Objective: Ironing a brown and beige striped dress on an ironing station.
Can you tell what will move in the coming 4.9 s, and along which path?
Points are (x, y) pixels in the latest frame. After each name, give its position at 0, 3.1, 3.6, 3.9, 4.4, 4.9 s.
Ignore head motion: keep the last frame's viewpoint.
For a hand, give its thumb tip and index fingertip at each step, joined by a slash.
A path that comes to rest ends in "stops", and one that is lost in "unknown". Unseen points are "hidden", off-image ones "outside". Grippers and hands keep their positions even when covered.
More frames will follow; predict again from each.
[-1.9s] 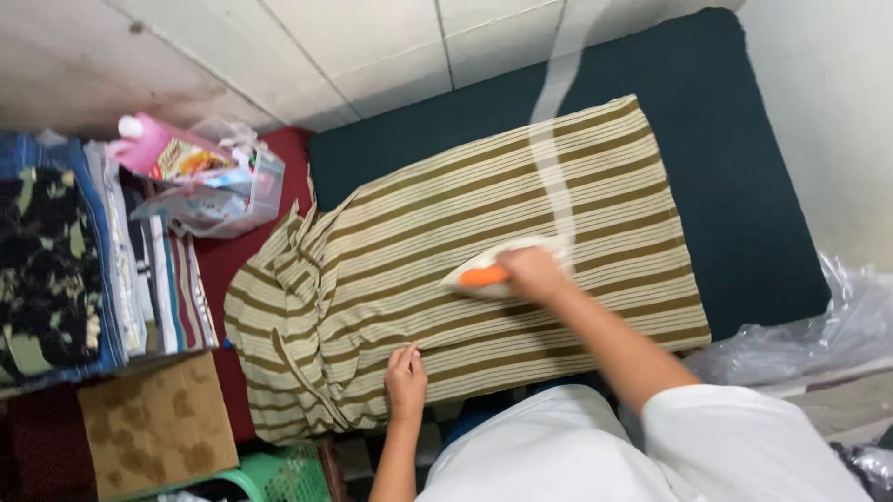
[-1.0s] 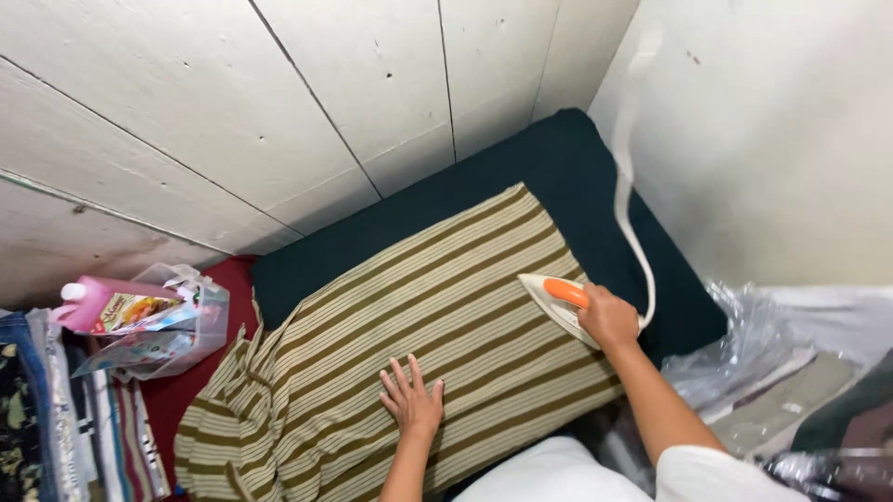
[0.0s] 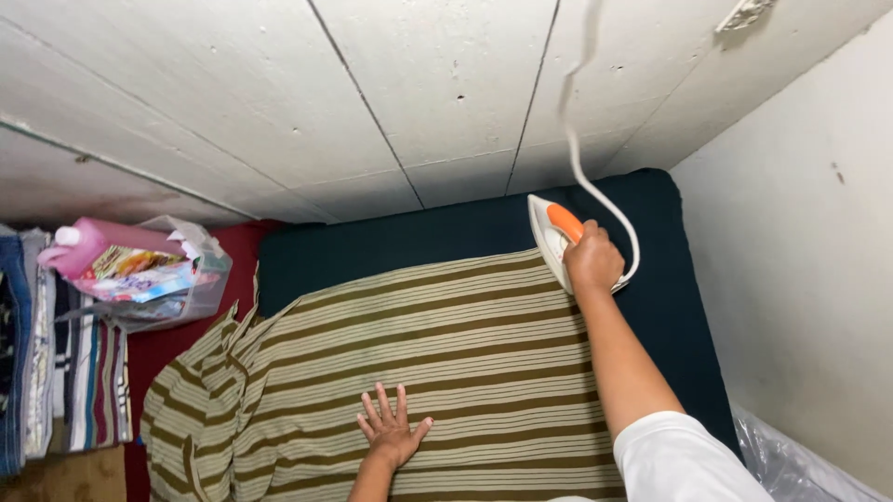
white and orange iron: (568, 241) (640, 256) stops
brown and beige striped dress: (391, 379) outside (233, 350) (191, 349) outside (458, 427)
left hand: (432, 421)/(400, 387) outside outside unknown

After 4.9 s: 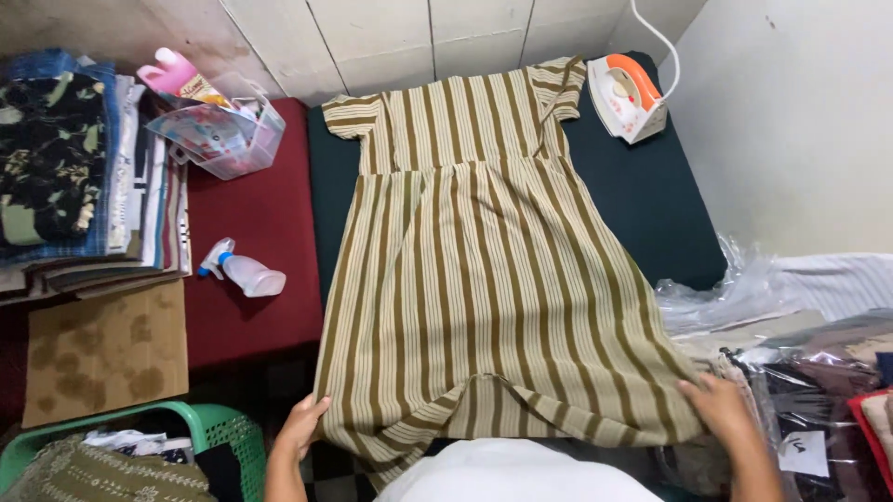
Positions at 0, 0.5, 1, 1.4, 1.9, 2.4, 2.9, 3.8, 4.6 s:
white and orange iron: (627, 98) (627, 98) (627, 98) (627, 98) (627, 98) (627, 98) (627, 98) (627, 98) (608, 134)
brown and beige striped dress: (481, 251) (467, 218) (463, 221) (456, 225) (455, 222) (464, 221) (474, 220) (468, 229) (464, 247)
left hand: (331, 398)/(338, 392) (344, 352)/(343, 347) (349, 254)/(336, 241) (362, 196)/(357, 197) (350, 211)/(339, 212) (326, 324)/(308, 325) (331, 338)/(325, 341) (328, 333)/(323, 337) (333, 318)/(327, 323)
right hand: (682, 384)/(689, 375) (618, 332)/(619, 327) (591, 221)/(595, 217) (548, 190)/(550, 192) (552, 195)/(571, 195) (605, 312)/(620, 309) (622, 329)/(629, 330) (659, 321)/(661, 319) (631, 125)/(625, 131)

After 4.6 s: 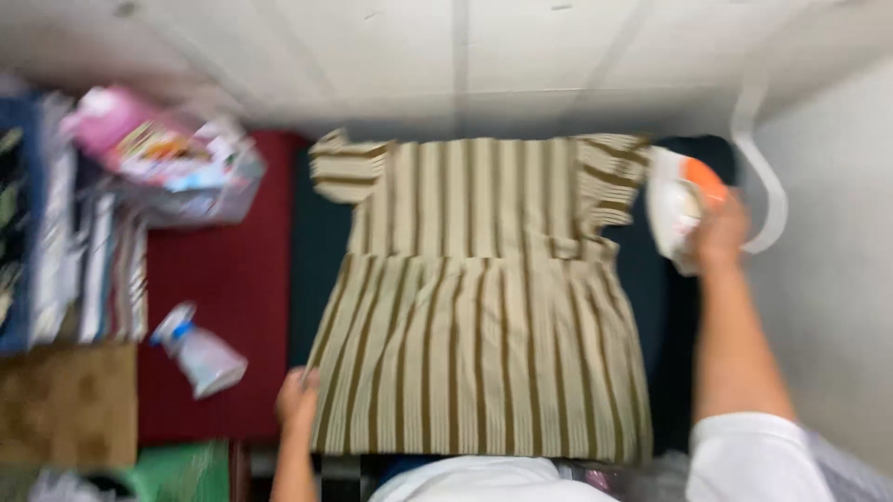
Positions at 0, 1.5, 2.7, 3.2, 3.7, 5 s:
white and orange iron: (688, 204) (677, 296) (711, 265) stops
brown and beige striped dress: (477, 290) (474, 275) (480, 274) (454, 481) (405, 412) (441, 264)
left hand: (315, 371)/(309, 370) (318, 345)/(312, 348) (334, 172)/(354, 170) (151, 493)/(178, 425) outside (297, 283)/(285, 272)
right hand: (722, 198)/(711, 201) (688, 300)/(704, 290) (637, 167)/(623, 154) outside unknown

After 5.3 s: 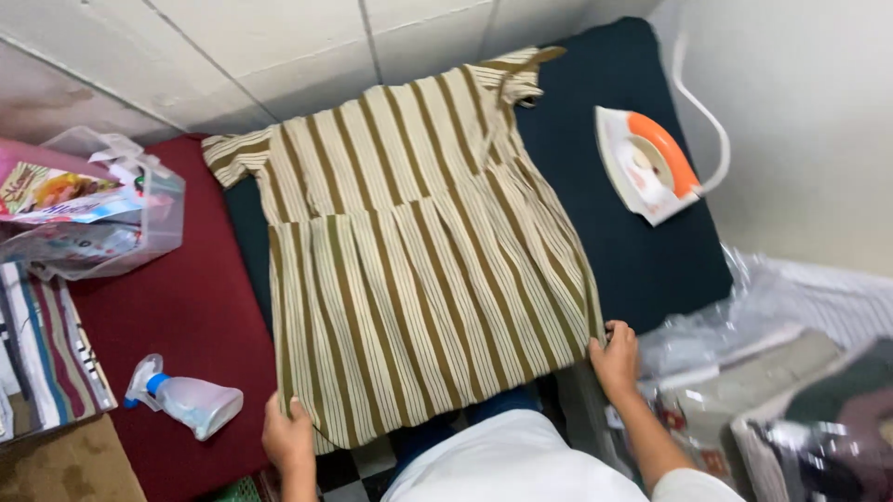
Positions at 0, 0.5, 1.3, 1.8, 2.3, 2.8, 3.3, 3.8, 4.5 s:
white and orange iron: (646, 165) (646, 165) (646, 165) (629, 204) (625, 325) (576, 228) (533, 170) (559, 206) (616, 334)
left hand: (294, 396)/(278, 388) (291, 413)/(287, 412) (386, 363)/(376, 345) (470, 243)/(476, 226) (518, 143)/(529, 128) (513, 133)/(526, 122) (502, 233)/(509, 214) (537, 339)/(557, 314) (497, 244)/(509, 227)
right hand: (595, 335)/(607, 321) (622, 341)/(625, 335) (669, 229)/(677, 213) (639, 201)/(652, 189) (631, 330)/(644, 319) (586, 225)/(601, 216) (548, 163)/(558, 149) (570, 208)/(579, 192) (628, 340)/(635, 328)

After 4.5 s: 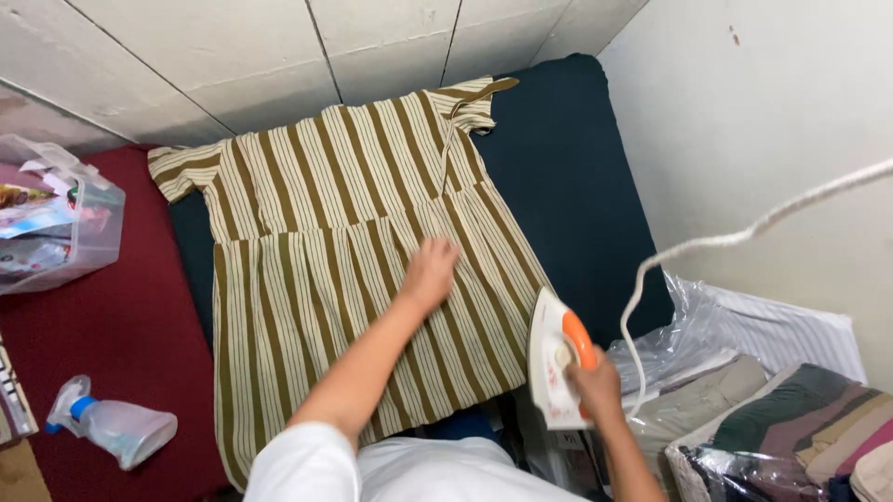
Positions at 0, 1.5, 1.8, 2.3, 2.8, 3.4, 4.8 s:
white and orange iron: (564, 360) (487, 238) (487, 261) (498, 240) (510, 289) (502, 287) (440, 247)
left hand: (445, 267)/(458, 251) (425, 214)/(416, 195) (410, 312)/(394, 279) (411, 330)/(387, 295) (412, 334)/(396, 310) (477, 403)/(480, 400) (263, 426)/(248, 421)
right hand: (571, 366)/(579, 355) (490, 245)/(497, 234) (493, 262)/(500, 248) (501, 237)/(514, 232) (514, 294)/(523, 282) (506, 291)/(517, 278) (444, 247)/(453, 233)

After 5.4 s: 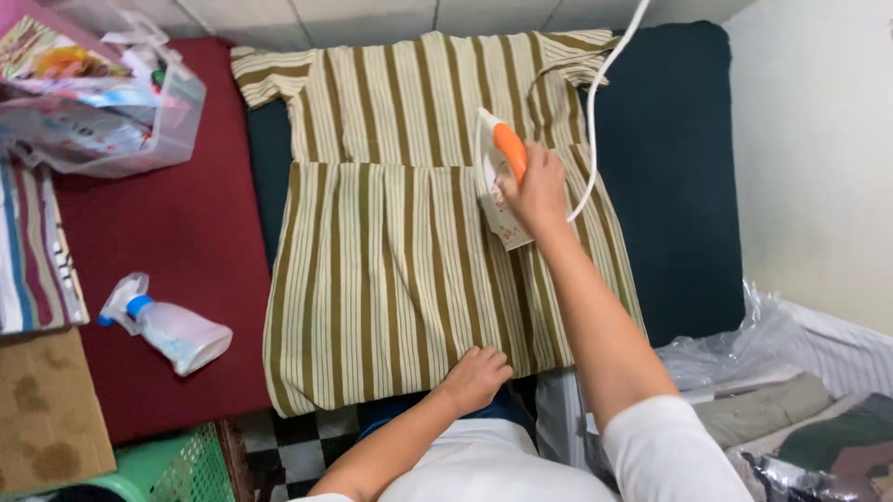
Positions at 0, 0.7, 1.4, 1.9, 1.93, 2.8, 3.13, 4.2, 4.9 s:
white and orange iron: (507, 177) (532, 204) (524, 210) (518, 213) (518, 212) (521, 217) (511, 203) (481, 182) (475, 225)
left hand: (496, 378)/(501, 377) (555, 205)/(534, 191) (536, 214)/(522, 200) (531, 215)/(520, 200) (530, 216)/(519, 202) (517, 260)/(508, 244) (474, 388)/(492, 367) (461, 368)/(473, 356) (312, 374)/(307, 380)
right hand: (506, 181)/(528, 157) (569, 351)/(581, 357) (571, 342)/(578, 346) (546, 307)/(553, 308) (545, 306)/(553, 306) (564, 262)/(571, 255) (507, 188)/(528, 161) (479, 171)/(494, 142) (471, 219)/(487, 190)

